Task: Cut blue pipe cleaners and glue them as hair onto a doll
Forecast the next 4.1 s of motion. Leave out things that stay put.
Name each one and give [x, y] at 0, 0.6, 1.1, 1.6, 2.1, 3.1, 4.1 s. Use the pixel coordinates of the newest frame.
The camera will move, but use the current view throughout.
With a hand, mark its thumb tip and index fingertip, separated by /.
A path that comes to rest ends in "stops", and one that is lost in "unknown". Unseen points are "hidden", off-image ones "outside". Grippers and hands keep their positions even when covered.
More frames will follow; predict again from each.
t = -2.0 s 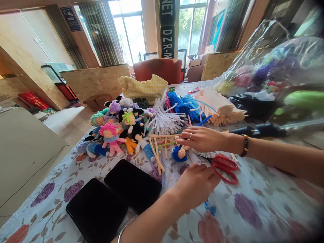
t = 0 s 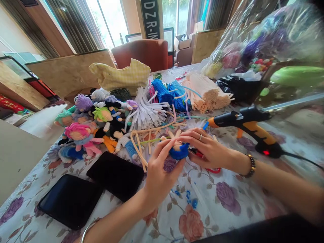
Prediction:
blue-haired pipe cleaner doll: [178, 148] [168, 147] [169, 148] [170, 150] [171, 148] stops
short blue pipe cleaner piece: hidden [186, 146] [179, 153] [179, 155] [180, 154] [183, 151] [184, 154]
left hand: [184, 159]/[180, 140] [178, 155]/[169, 144] [180, 157]/[171, 145] [181, 159]/[173, 146] [176, 160]/[175, 143] [179, 160]/[170, 144] [183, 164]/[172, 145]
right hand: [188, 152]/[176, 140] [190, 147]/[179, 143] [184, 154]/[181, 154] [182, 156]/[182, 157] [183, 154]/[183, 156] [183, 151]/[184, 150] [189, 149]/[187, 152]

